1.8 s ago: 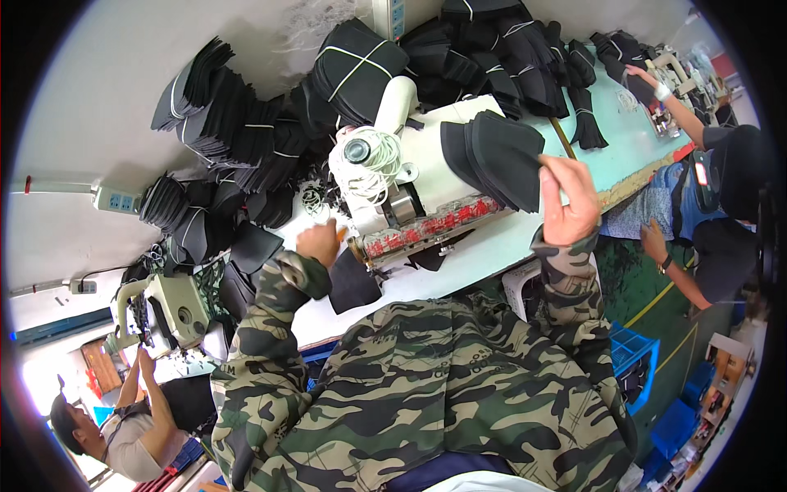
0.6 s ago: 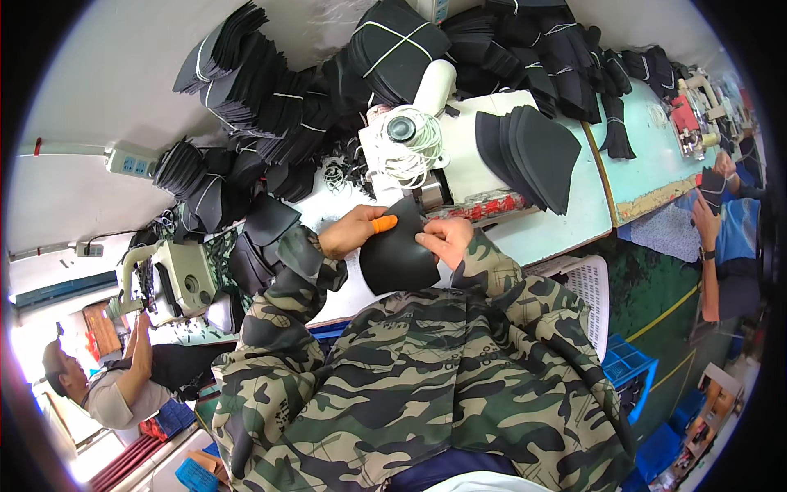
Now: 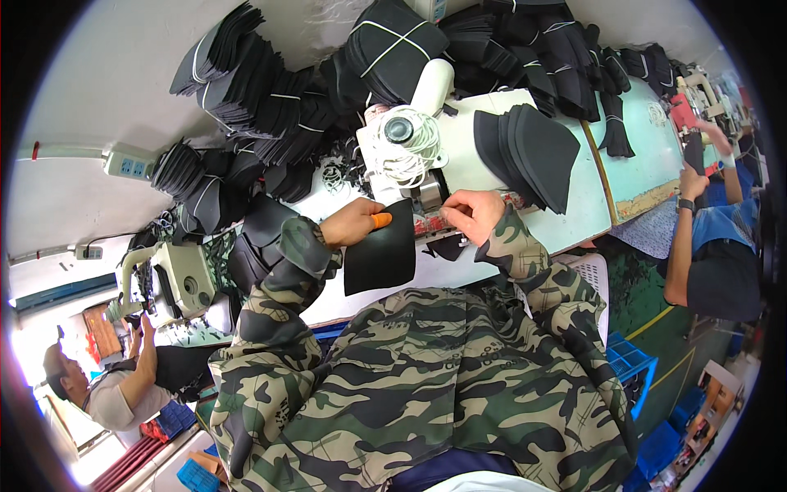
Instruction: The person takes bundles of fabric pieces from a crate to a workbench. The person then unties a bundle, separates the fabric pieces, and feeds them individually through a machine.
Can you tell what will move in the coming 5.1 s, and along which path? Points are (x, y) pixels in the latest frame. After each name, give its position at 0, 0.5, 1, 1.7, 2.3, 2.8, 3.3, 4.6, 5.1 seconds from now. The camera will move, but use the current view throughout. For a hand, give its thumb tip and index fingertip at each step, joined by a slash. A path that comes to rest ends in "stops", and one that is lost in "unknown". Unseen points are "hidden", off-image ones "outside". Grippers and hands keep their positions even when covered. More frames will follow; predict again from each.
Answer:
stack of black fabric pieces: (513, 155) (513, 155) (513, 155) (516, 149) (538, 160) (549, 193) (577, 202) stops
stack of black fabric pieces: (258, 240) (258, 240) (258, 240) (258, 240) (258, 240) (258, 240) (258, 240) (249, 254) (266, 265)
black fabric piece: (380, 250) (432, 233) (539, 137) hidden hidden hidden hidden hidden hidden
left hand: (392, 218)/(389, 227) (415, 203)/(417, 216) (450, 246)/(451, 250) (478, 165)/(445, 111) (487, 181)/(477, 110) (471, 272)/(474, 253) (401, 291)/(399, 278) (286, 255)/(266, 261) (262, 283)/(277, 270)
right hand: (445, 212)/(447, 211) (458, 216)/(464, 203) (544, 183)/(552, 159) (522, 178)/(533, 145) (511, 183)/(524, 151) (549, 206)/(569, 206) (472, 304)/(483, 302) (272, 239)/(300, 230) (319, 259)/(309, 228)

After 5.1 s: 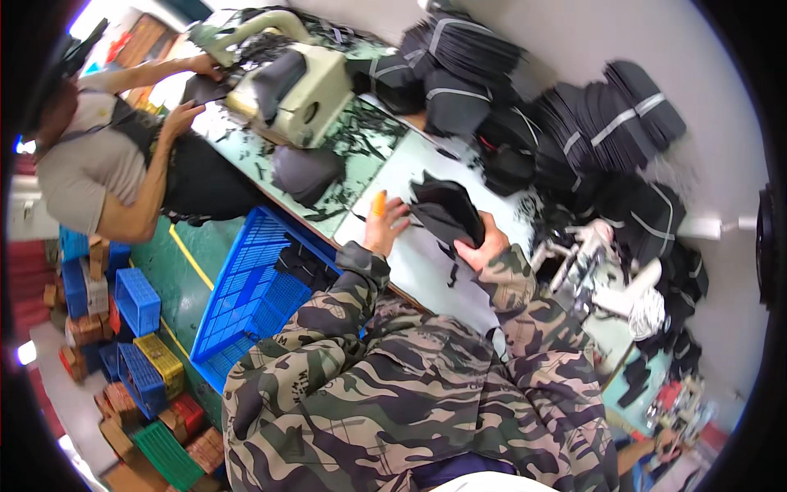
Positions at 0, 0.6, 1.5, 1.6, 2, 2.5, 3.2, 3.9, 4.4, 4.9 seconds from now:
stack of black fabric pieces: (448, 213) (509, 266) (510, 274) (510, 288) (529, 294) (611, 355) stops
black fabric piece: hidden hidden hidden hidden hidden (502, 323) (528, 305) (619, 325) (612, 328) (612, 328)
black fabric piece: hidden hidden hidden hidden hidden hidden hidden hidden (521, 323) (520, 303)
left hand: (378, 193)/(387, 192) (475, 269)/(481, 240) (468, 264)/(485, 233) (476, 270)/(490, 242) (485, 264)/(498, 233) (518, 310)/(514, 309) (548, 287)/(539, 290) (505, 241)/(504, 225) (529, 310)/(518, 311) (538, 284)/(528, 288)
right hand: (458, 244)/(474, 214) (480, 281)/(503, 259) (463, 268)/(485, 252) (472, 278)/(484, 268) (491, 328)/(501, 318) (526, 334)/(516, 324) (569, 315)/(576, 307) (608, 351)/(618, 344) (529, 328)/(526, 327) (560, 313)/(564, 310)

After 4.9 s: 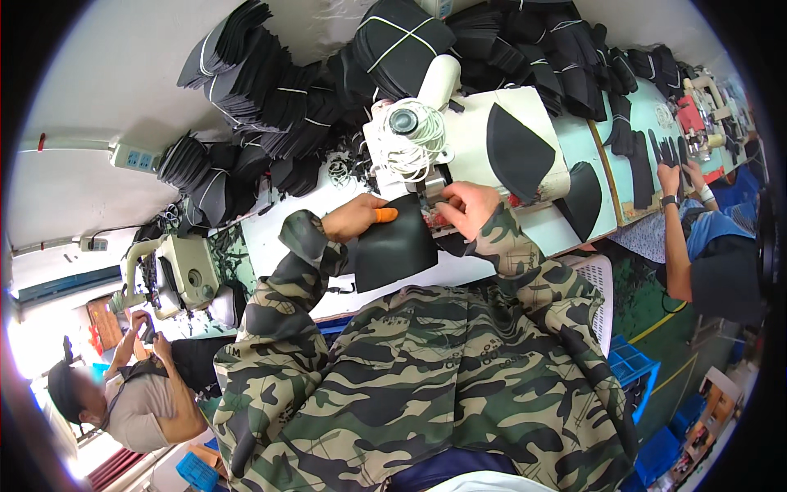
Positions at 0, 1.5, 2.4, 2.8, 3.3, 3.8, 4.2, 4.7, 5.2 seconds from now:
black fabric piece: (395, 245) (531, 152) (531, 152) hidden hidden hidden hidden hidden hidden
black fabric piece: hidden (403, 254) (472, 219) (538, 157) (538, 157) (538, 157) hidden hidden hidden
black fabric piece: hidden hidden hidden (361, 237) (396, 247) (437, 226) (538, 149) (543, 156) (543, 156)
black fabric piece: hidden hidden hidden hidden hidden hidden (362, 243) (392, 252) (421, 227)
left hand: (397, 212)/(401, 221) (401, 220)/(405, 225) (395, 188)/(394, 195) (356, 227)/(351, 214) (396, 218)/(395, 226) (410, 196)/(412, 210) (356, 221)/(348, 212) (391, 234)/(395, 237) (416, 200)/(421, 204)
right hand: (441, 208)/(447, 200) (423, 241)/(434, 238) (493, 218)/(495, 206) (483, 213)/(486, 201) (457, 219)/(457, 212) (457, 218)/(464, 207) (546, 174)/(549, 159) (452, 227)/(454, 214) (447, 201)/(448, 177)

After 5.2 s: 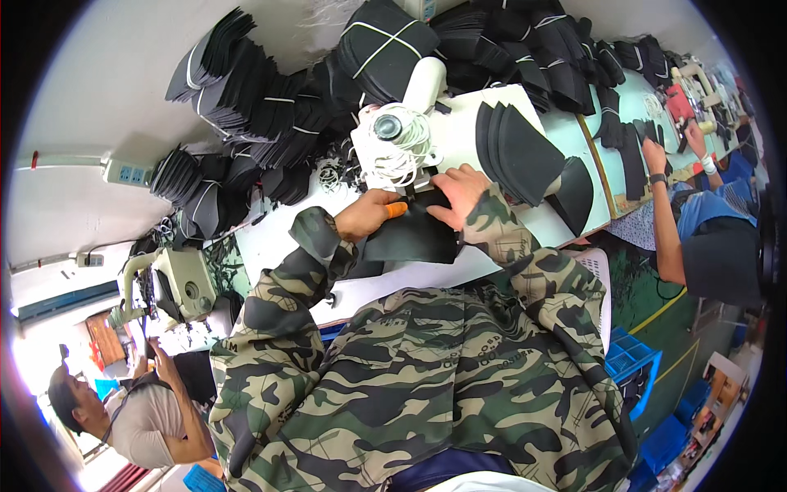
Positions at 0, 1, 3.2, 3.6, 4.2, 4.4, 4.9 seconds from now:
black fabric piece: (412, 231) (541, 158) (541, 158) (541, 158) (541, 158) (541, 158) hidden
black fabric piece: hidden (359, 250) (359, 250) (399, 263) (412, 231) (432, 229) (535, 153)
left hand: (406, 204)/(411, 208) (348, 234)/(344, 220) (339, 239)/(331, 229) (392, 233)/(397, 229) (405, 205)/(409, 213) (401, 201)/(404, 212) (352, 242)/(343, 228)
right hand: (436, 204)/(436, 180) (419, 216)/(427, 197) (436, 208)/(441, 200) (421, 240)/(421, 237) (436, 209)/(440, 185) (450, 217)/(454, 204) (521, 184)/(521, 175)

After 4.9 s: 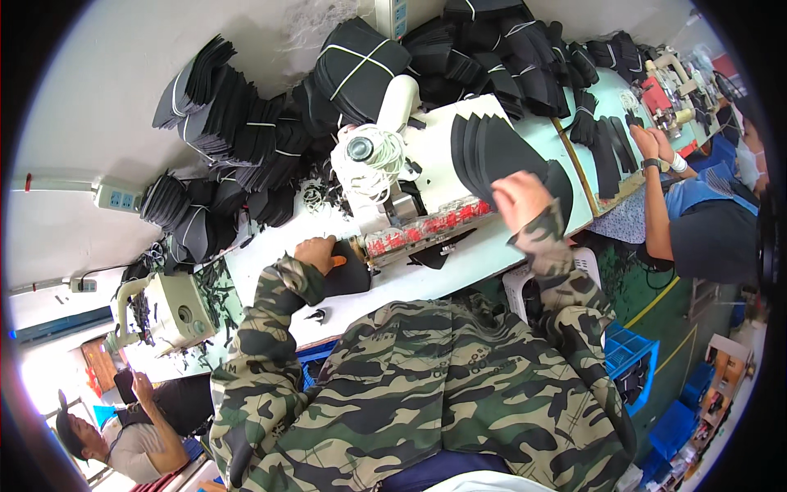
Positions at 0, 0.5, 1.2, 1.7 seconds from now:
black fabric piece: (346, 267) (375, 272) (406, 244) (507, 157)
left hand: (339, 260)/(330, 245) (375, 244)/(376, 248) (386, 218)/(390, 229) (339, 244)/(331, 234)
right hand: (500, 192)/(500, 183) (402, 257)/(406, 255) (426, 228)/(429, 214) (523, 186)/(523, 174)

